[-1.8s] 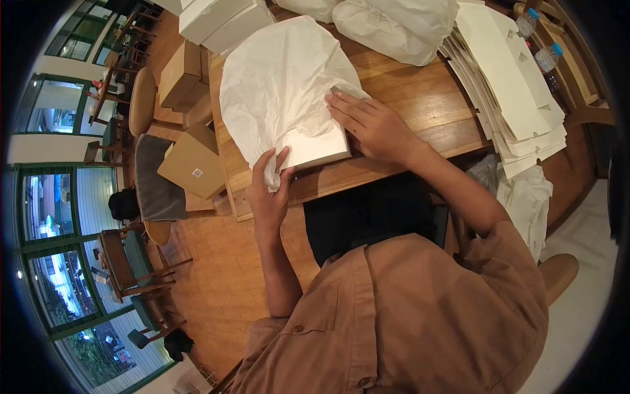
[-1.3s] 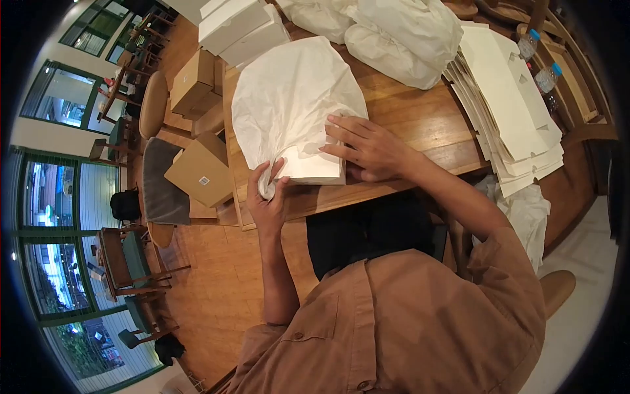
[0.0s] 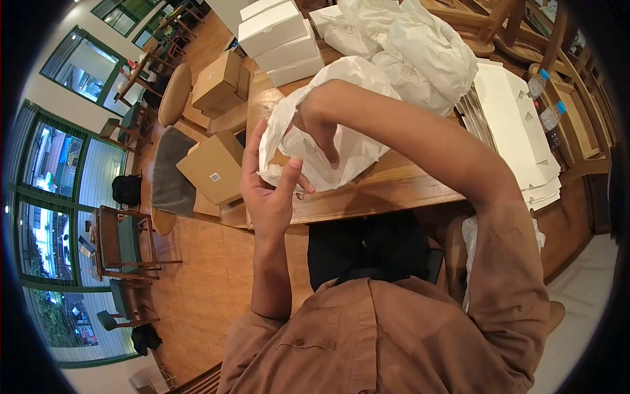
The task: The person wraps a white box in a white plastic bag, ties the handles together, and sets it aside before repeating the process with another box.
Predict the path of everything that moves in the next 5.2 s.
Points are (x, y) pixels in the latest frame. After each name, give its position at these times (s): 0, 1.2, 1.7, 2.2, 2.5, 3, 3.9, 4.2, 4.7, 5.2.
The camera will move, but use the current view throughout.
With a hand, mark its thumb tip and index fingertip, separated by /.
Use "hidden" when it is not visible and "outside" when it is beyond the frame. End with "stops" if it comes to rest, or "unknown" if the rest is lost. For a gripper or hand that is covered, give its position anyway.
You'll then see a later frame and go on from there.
white plastic bag: (340, 133) (318, 136) (325, 131) (313, 127) (323, 132) (310, 134) (290, 124) (333, 143) (330, 145) (319, 138)
white cardboard box: (320, 163) (320, 158) (311, 147) (302, 136) (297, 140) (303, 145) (349, 156) (360, 156) hidden hidden
left hand: (296, 149)/(267, 117) (339, 196)/(341, 173) (336, 188)/(340, 176) (303, 185)/(310, 161) (315, 188)/(321, 174) (312, 192)/(323, 178) (339, 157)/(329, 143) (350, 182)/(364, 139) (347, 164)/(355, 116) (356, 159)/(359, 113)
right hand: (341, 163)/(306, 127) (324, 162)/(305, 137) (321, 162)/(295, 129) (323, 157)/(283, 108) (316, 164)/(281, 106) (327, 165)/(284, 116) (404, 168)/(387, 164) (403, 191)/(402, 179) (402, 81)/(375, 96) (368, 103)/(355, 115)

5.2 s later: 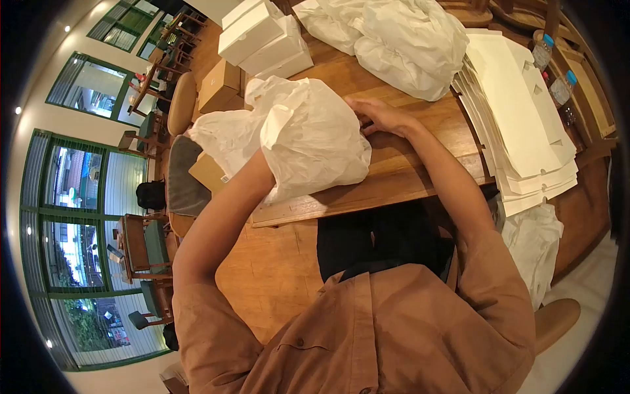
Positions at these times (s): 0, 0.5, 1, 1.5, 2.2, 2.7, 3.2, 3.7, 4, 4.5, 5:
white plastic bag: (300, 138) (303, 136) (297, 142) (292, 135) (296, 141) (292, 142) (294, 134) (327, 139) (307, 147) (328, 143) (297, 139)
white cardboard box: hidden hidden hidden hidden hidden (268, 169) (284, 158) (316, 152) (317, 140) (320, 143) (301, 150)
left hand: (337, 156)/(337, 108) (328, 150)/(329, 107) (318, 152)/(318, 112) (312, 150)/(312, 114) (308, 146)/(310, 117) (223, 162)/(211, 134) (297, 197)/(288, 179) (315, 186)/(308, 177) (305, 178)/(267, 169) (316, 186)/(278, 170) (318, 200)/(261, 163)
right hand: (346, 96)/(339, 108) (350, 121)/(342, 116) (338, 113)/(329, 104) (321, 97)/(321, 96) (342, 78)/(323, 101) (346, 88)/(324, 99) (373, 143)/(355, 98) (377, 146)/(354, 120) (326, 168)/(342, 116) (350, 175)/(369, 105) (312, 163)/(291, 58)

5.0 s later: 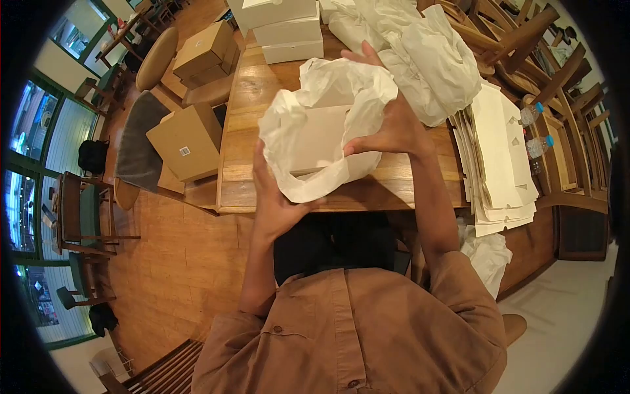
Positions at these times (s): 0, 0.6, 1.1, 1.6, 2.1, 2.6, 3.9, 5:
white plastic bag: (330, 123) (318, 146) (320, 153) (325, 160) (322, 145) (328, 120) (324, 125) (338, 109)
left hand: (325, 194)/(267, 139) (290, 132)/(294, 128) (262, 118)/(268, 123) (319, 144)/(299, 114) (290, 102)/(293, 86) (319, 69)/(323, 59) (328, 71)/(334, 86) (360, 121)/(358, 112)
right hand: (343, 153)/(364, 43) (332, 139)/(328, 103) (360, 111)/(363, 97) (333, 137)/(342, 106) (337, 112)/(333, 94) (350, 78)/(347, 74) (342, 92)/(349, 77) (344, 106)/(345, 82)

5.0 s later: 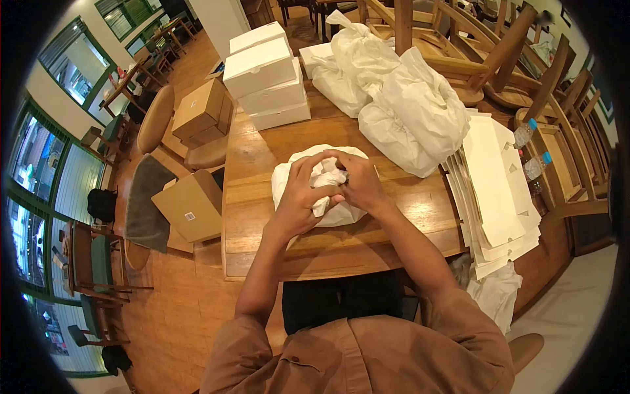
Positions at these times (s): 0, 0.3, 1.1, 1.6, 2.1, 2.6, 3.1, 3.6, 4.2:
white plastic bag: (323, 185) (320, 189) (319, 189) (318, 189) (303, 185) (305, 180) (315, 159) (305, 154) (424, 28)
left hand: (345, 198)/(342, 188) (335, 200)/(332, 193) (328, 207)/(316, 202) (317, 213)/(305, 212) (277, 192)/(258, 176) (261, 170)/(261, 163) (277, 144)/(281, 131) (262, 143)/(279, 135) (277, 144)/(288, 141)
right hand: (330, 178)/(328, 154) (331, 183)/(328, 168) (334, 152)/(336, 157) (342, 148)/(343, 153) (325, 159)/(332, 153) (327, 159)/(325, 144) (339, 144)/(346, 134) (319, 184)/(328, 133) (444, 47)/(472, 25)

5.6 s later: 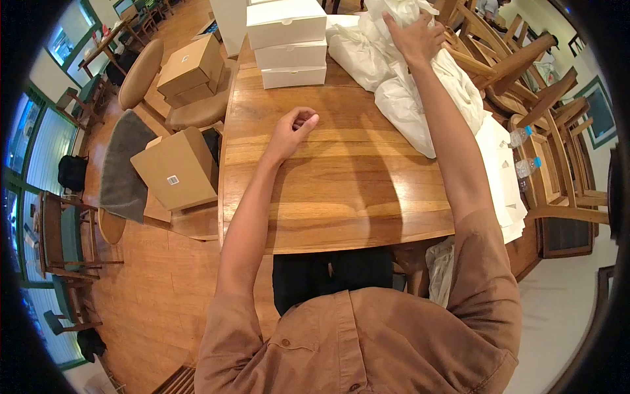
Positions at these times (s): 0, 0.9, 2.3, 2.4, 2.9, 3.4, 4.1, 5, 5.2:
white plastic bag: (402, 20) (395, 21) (401, 9) (399, 7) (391, 10) stops
stack of three white boxes: (288, 46) (288, 46) (288, 46) (288, 46) (288, 46) (288, 46) (282, 46) (249, 51) (248, 51)
left hand: (316, 114)/(314, 113) (324, 116)/(316, 115) (391, 53)/(357, 53) (389, 52)/(359, 47) (393, 56)/(368, 36) (339, 98)/(323, 81) (249, 55)/(245, 52) (225, 73)/(217, 69) (228, 70)/(216, 69)
right hand: (384, 12)/(426, 10) (389, 18)/(431, 10) (404, 16)/(433, 13) (403, 20)/(433, 17) (394, 26)/(404, 3) (362, 20)/outside (302, 44)/(309, 43) (320, 33)/(325, 17) (321, 34)/(324, 12)

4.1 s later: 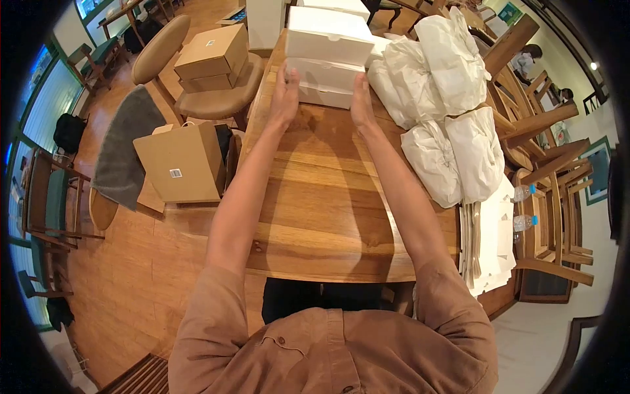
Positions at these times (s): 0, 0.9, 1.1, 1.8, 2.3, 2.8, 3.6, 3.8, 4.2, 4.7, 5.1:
stack of three white boxes: (327, 61) (291, 57) stops
white cardboard box: (379, 47) (381, 46) (381, 47) (378, 47) (377, 46) (377, 45) (381, 45) (383, 44) (382, 39) (393, 10) outside
left hand: (295, 64)/(286, 57) (265, 76)/(252, 67) (267, 74)/(251, 67) (271, 76)/(255, 68) stops
right hand: (353, 68)/(354, 64) (361, 54)/(369, 38) (360, 54)/(369, 32) (366, 63)/(366, 55) (365, 60)/(366, 55) (364, 58)/(366, 57) (365, 56)/(367, 52) (368, 59)/(368, 55) (370, 47)/(373, 42) (376, 13)/(382, 8) outside

